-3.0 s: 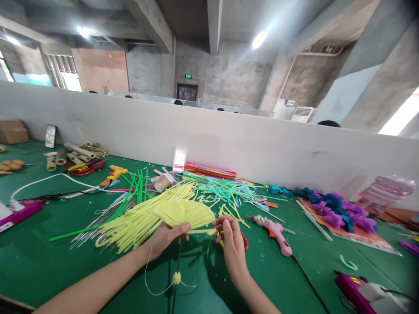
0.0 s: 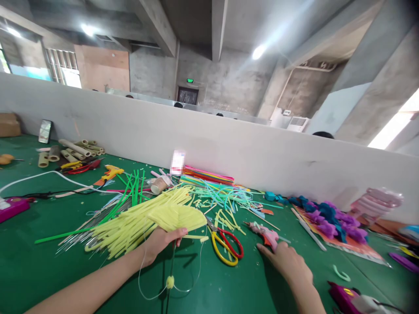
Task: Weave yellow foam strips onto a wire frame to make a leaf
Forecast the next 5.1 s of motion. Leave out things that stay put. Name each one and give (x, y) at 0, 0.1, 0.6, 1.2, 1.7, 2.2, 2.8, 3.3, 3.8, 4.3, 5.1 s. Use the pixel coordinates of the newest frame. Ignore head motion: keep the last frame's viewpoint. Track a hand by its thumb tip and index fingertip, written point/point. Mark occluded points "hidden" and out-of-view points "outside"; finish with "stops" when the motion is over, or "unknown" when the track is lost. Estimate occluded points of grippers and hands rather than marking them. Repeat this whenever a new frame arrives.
pink hot glue gun: hidden (266, 234) (249, 220) (235, 223) stops

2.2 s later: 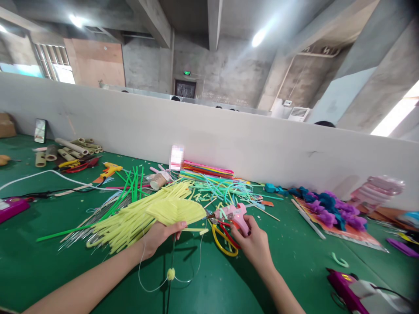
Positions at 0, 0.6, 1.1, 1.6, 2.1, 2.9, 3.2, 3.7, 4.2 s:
pink hot glue gun: (235, 215) (236, 215) (235, 215) (235, 215) (234, 216) (234, 216) (235, 215) (271, 224) (273, 228)
right hand: (232, 225)/(239, 222) (232, 225)/(239, 221) (232, 225)/(238, 222) (232, 226)/(239, 223) (231, 226)/(238, 223) (231, 226)/(239, 223) (233, 224)/(240, 222) (267, 225)/(279, 229) (208, 238)/(209, 226)

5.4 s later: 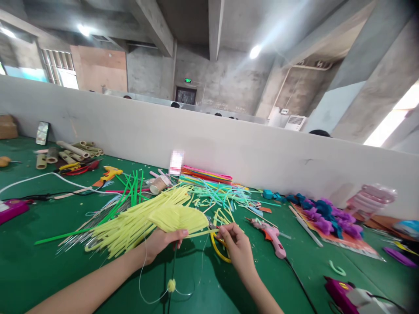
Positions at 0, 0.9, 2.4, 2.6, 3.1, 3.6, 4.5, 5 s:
yellow woven leaf on wire frame: (178, 221) (180, 224) (180, 224) (180, 224) (178, 222) (178, 223) (175, 234) (177, 238)
left hand: (188, 229)/(180, 246) (191, 238)/(185, 243) (190, 236)/(184, 245) (191, 238)/(187, 245) (186, 222)/(192, 225) (188, 225)/(194, 227) (190, 223)/(191, 221) (205, 234)/(203, 235)
right hand: (223, 226)/(220, 233) (219, 236)/(217, 236) (213, 231)/(207, 237) (213, 231)/(208, 238) (210, 233)/(206, 236) (210, 232)/(206, 236) (205, 237)/(202, 243) (207, 237)/(203, 242)

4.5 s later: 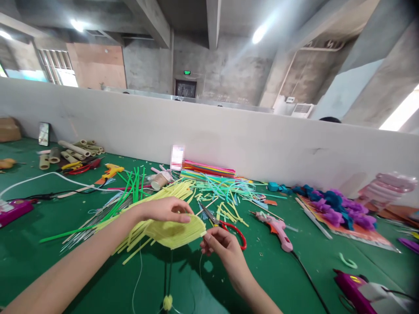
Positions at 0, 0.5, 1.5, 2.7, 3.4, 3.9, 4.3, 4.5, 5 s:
yellow woven leaf on wire frame: (175, 231) (177, 235) (178, 235) (179, 235) (178, 236) (178, 236) (179, 235) (179, 235) (185, 228)
left hand: (190, 220)/(192, 218) (206, 231)/(204, 231) (209, 232)/(206, 232) (211, 228)/(208, 230) (210, 234)/(209, 232) (210, 235)/(209, 232) (206, 237)/(210, 231) (203, 238)/(210, 228) (197, 232)/(197, 221)

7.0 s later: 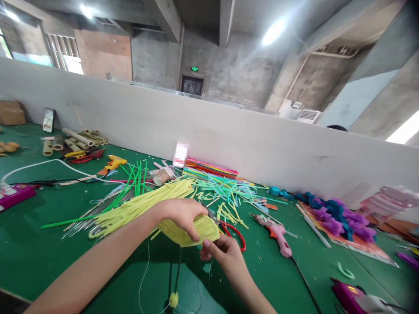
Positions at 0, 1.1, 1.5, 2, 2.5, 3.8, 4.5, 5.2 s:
yellow woven leaf on wire frame: (185, 231) (184, 228) (185, 228) (181, 185) (198, 199) (193, 205) (189, 201) (184, 197)
left hand: (198, 243)/(204, 226) (206, 225)/(205, 220) (208, 226)/(207, 222) (192, 166)/(192, 166) unknown
right hand: (205, 240)/(201, 246) (207, 242)/(203, 244) (207, 238)/(203, 241) (237, 217)/(223, 219) (217, 230)/(210, 227) (210, 241)/(210, 237) (222, 228)/(222, 223) (268, 232)/(291, 243)

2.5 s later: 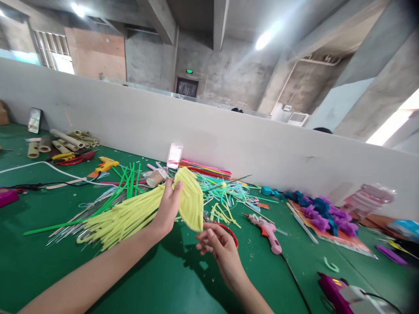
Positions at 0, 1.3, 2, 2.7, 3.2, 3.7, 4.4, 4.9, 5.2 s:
yellow woven leaf on wire frame: (190, 200) (185, 206) (181, 201) (176, 198) (177, 199) (173, 195) (176, 199) stops
pink hot glue gun: (267, 229) (267, 229) (267, 229) (267, 229) (264, 226) (241, 215) (231, 217) stops
right hand: (208, 229)/(202, 227) (201, 241)/(201, 237) (213, 227)/(214, 223) (259, 230)/(280, 240) (257, 227)/(271, 235) (234, 221)/(241, 222) (223, 227)/(228, 233) stops

